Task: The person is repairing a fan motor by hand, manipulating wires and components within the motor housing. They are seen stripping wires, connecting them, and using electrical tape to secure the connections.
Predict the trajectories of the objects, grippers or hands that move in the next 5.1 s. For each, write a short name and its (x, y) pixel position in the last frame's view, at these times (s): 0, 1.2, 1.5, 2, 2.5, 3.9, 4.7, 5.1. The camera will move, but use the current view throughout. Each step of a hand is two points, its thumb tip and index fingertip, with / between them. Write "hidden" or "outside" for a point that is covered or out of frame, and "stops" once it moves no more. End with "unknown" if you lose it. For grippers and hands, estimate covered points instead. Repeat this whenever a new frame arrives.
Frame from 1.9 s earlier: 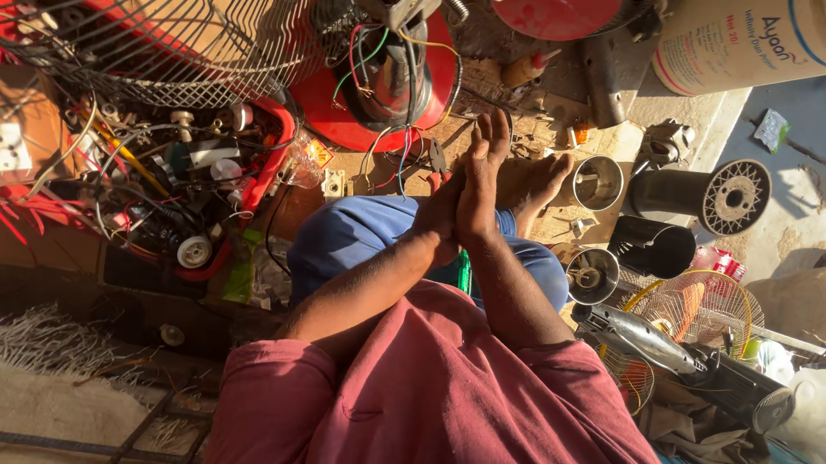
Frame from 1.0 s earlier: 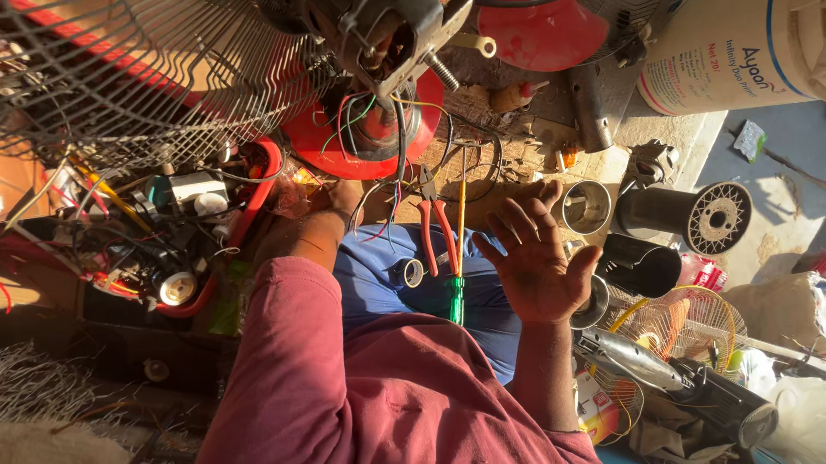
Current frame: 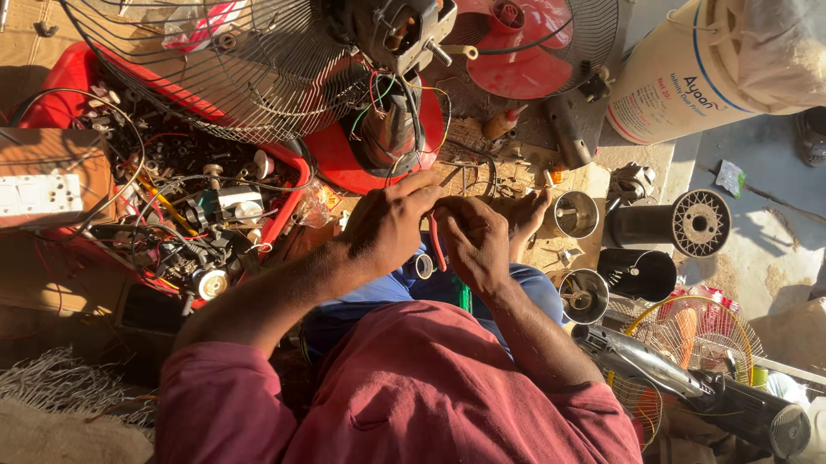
bunch of coloured fan motor wires: (398, 116) (398, 116) (398, 116) (386, 101) (392, 121) (400, 123) stops
black power cord: (423, 201) (372, 176) (381, 182) (366, 171) (359, 173) (374, 184) (394, 197) (399, 195)
left hand: (422, 204)/(440, 182) (381, 210)/(389, 190) (393, 204)/(400, 191) (394, 205)/(400, 194) (383, 203)/(387, 191) (378, 184)/(378, 175) (383, 189)/(389, 166) (385, 193)/(396, 175)
right hand: (444, 213)/(439, 205) (425, 164)/(419, 146) (423, 158)/(422, 148) (396, 98)/(383, 100) (432, 154)/(428, 161) (446, 151)/(436, 156) (445, 209)/(447, 181) (445, 197)/(444, 194)

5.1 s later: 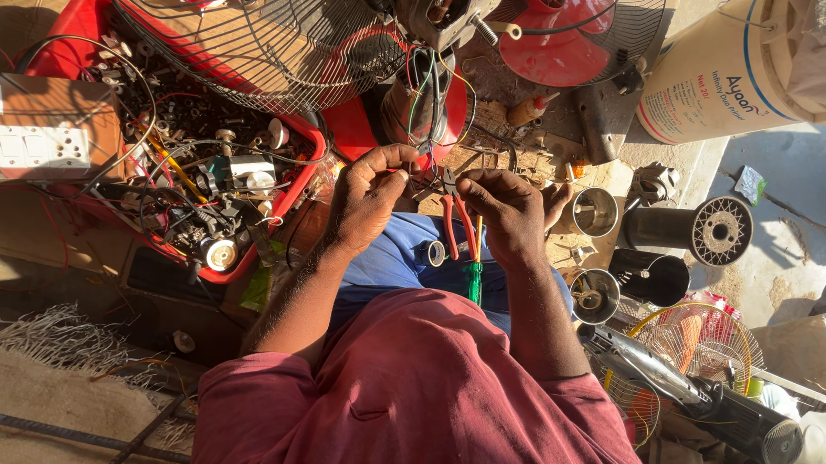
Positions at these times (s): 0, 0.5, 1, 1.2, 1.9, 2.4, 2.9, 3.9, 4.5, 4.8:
bunch of coloured fan motor wires: (431, 103) (428, 102) (432, 91) (431, 91) (434, 83) stops
black power cord: (423, 182) (414, 157) (427, 154) (426, 149) (439, 126) (445, 123) (446, 122) (438, 131) stops
left hand: (402, 175)/(415, 157) (401, 170)/(407, 159) (416, 171)/(428, 151) (403, 168)/(422, 143) (447, 125)/(445, 106) (441, 120)/(443, 104) (443, 124)/(441, 115) (436, 114)/(444, 110) (437, 116)/(448, 109) (442, 110)/(449, 106)
right hand: (465, 185)/(463, 181) (470, 123)/(464, 119) (467, 104)/(457, 99) (469, 109)/(460, 105) (451, 131)/(446, 120) (455, 131)/(460, 118) (463, 121)/(463, 111) (484, 122)/(485, 104) (457, 112)/(454, 122) (480, 132)/(474, 110)

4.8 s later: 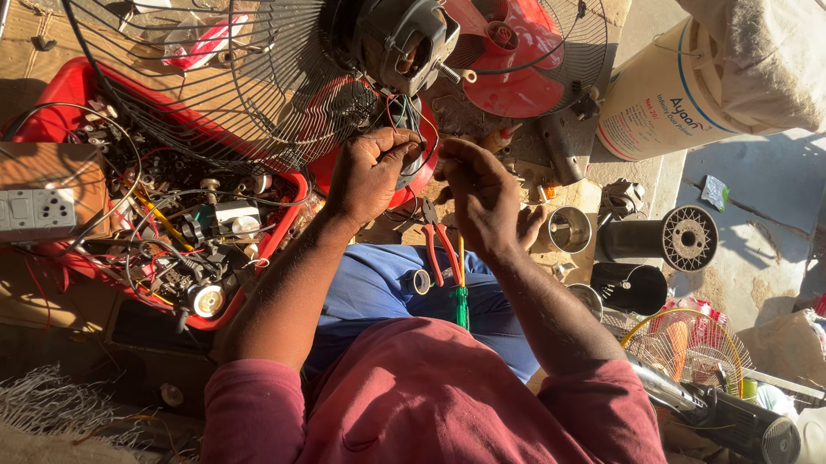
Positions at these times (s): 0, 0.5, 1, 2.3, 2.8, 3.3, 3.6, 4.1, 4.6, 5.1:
right hand: (451, 163)/(444, 144) (430, 165)/(438, 135) (433, 158)/(433, 154) (433, 157)/(437, 148) (427, 166)/(434, 152) (442, 159)/(438, 148) (429, 155)/(435, 145) (424, 168)/(431, 148) (434, 151)/(425, 157) (426, 146)/(418, 153)

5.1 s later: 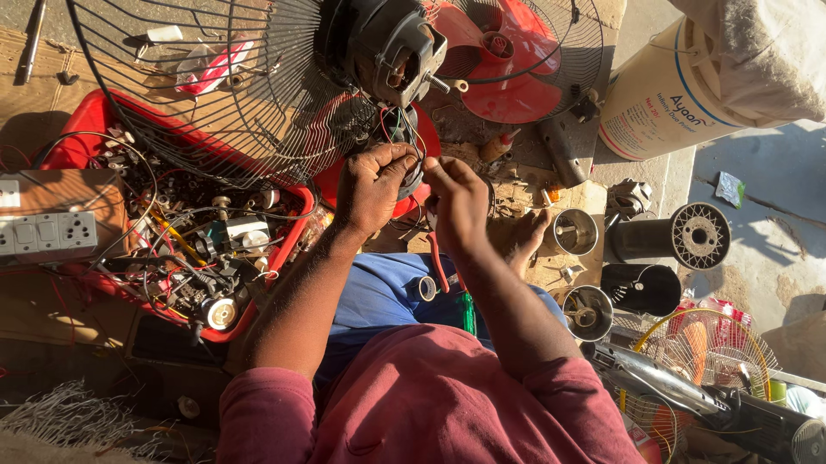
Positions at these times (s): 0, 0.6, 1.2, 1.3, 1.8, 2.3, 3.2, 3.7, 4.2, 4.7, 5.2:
black electrical tape roll: (425, 287) (425, 287) (425, 287) (425, 287) (425, 287) (425, 287) (425, 287) (426, 290) (438, 241) (416, 177) (418, 175)
bunch of coloured fan motor wires: (401, 129) (402, 129) (403, 131) (404, 133) (402, 132) (403, 134) (396, 131) (405, 165) (402, 147) (407, 133) (407, 135)
left hand: (411, 157)/(418, 154) (412, 162)/(418, 156) (394, 178)/(411, 161) (398, 180)/(413, 162) (405, 181)/(413, 165) (412, 180)/(411, 168) (388, 194)/(396, 171) (397, 186)/(398, 182) (392, 180)/(393, 160) (400, 179)/(397, 152) (411, 177)/(417, 173)
right hand: (425, 155)/(418, 162) (431, 162)/(430, 156) (452, 138)/(447, 163) (459, 142)/(451, 158) (430, 139)/(429, 155) (450, 145)/(438, 144) (420, 151)/(426, 145) (445, 282)/(439, 270) (459, 251)/(455, 242) (437, 184)/(427, 171) (438, 184)/(429, 174)

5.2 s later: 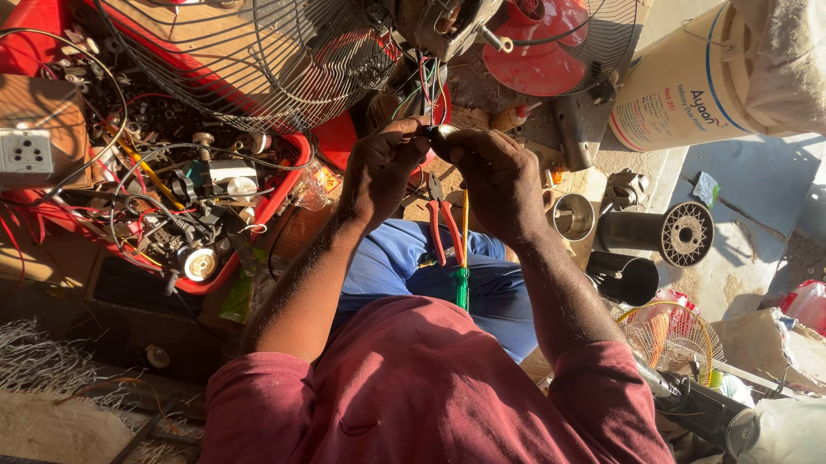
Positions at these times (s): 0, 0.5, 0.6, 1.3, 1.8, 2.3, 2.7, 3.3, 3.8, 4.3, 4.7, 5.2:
black electrical tape roll: (443, 142) (441, 153) (437, 154) (406, 112) (423, 129) (429, 147) (405, 110) (423, 143) (394, 115) (419, 138) (416, 140) (419, 146)
bunch of coloured fan motor wires: (426, 93) (421, 96) (420, 95) (406, 81) (400, 87) (400, 90) (395, 73) (396, 88) (389, 74) (395, 82) stops
black power cord: (423, 130) (420, 135) (418, 135) (408, 140) (391, 141) (400, 134) (399, 132) (396, 129) stops
left hand: (425, 140)/(429, 136) (415, 142)/(414, 133) (414, 141)/(413, 133) (396, 126)/(405, 129) (388, 123)/(400, 138) (403, 138)/(407, 128) (391, 128)/(398, 140) (398, 138)/(398, 130) (394, 135)/(395, 142) (395, 129)/(384, 114) (393, 123)/(388, 119) (390, 123)/(389, 120)
right hand: (456, 153)/(447, 140) (451, 160)/(443, 148) (451, 165)/(443, 153) (427, 115)/(419, 95) (424, 155)/(425, 136) (444, 158)/(448, 146) (422, 111)/(418, 82) (426, 161)/(425, 143) (420, 112)/(412, 76) (420, 145)/(426, 124) (411, 149)/(417, 125) (417, 167)/(423, 135)

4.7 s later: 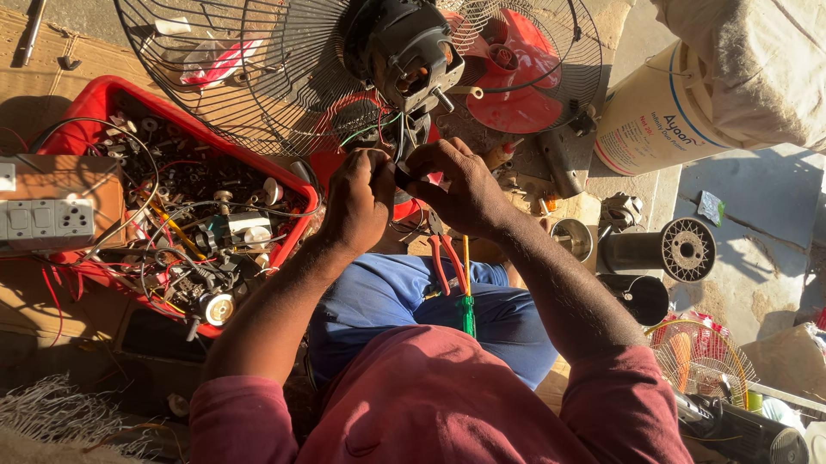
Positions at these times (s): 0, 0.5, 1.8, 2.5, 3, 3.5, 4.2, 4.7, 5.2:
black electrical tape roll: (407, 178) (411, 183) (400, 169) (403, 175) (382, 148) (403, 168) (398, 160) (406, 162) (392, 162)
left hand: (389, 167)/(384, 164) (386, 167)/(386, 165) (371, 173)/(374, 154) (378, 166)/(381, 160) (362, 143)/(383, 165) (381, 168)/(380, 154) (375, 148)/(381, 175) (378, 168)/(379, 159) (370, 145)/(381, 153)
right hand: (406, 188)/(410, 166) (413, 203)/(416, 175) (401, 183)/(392, 166) (407, 198)/(404, 172) (395, 165)/(398, 134) (400, 186)/(399, 164) (404, 183)/(402, 136) (400, 167)/(413, 149) (394, 183)/(393, 148)

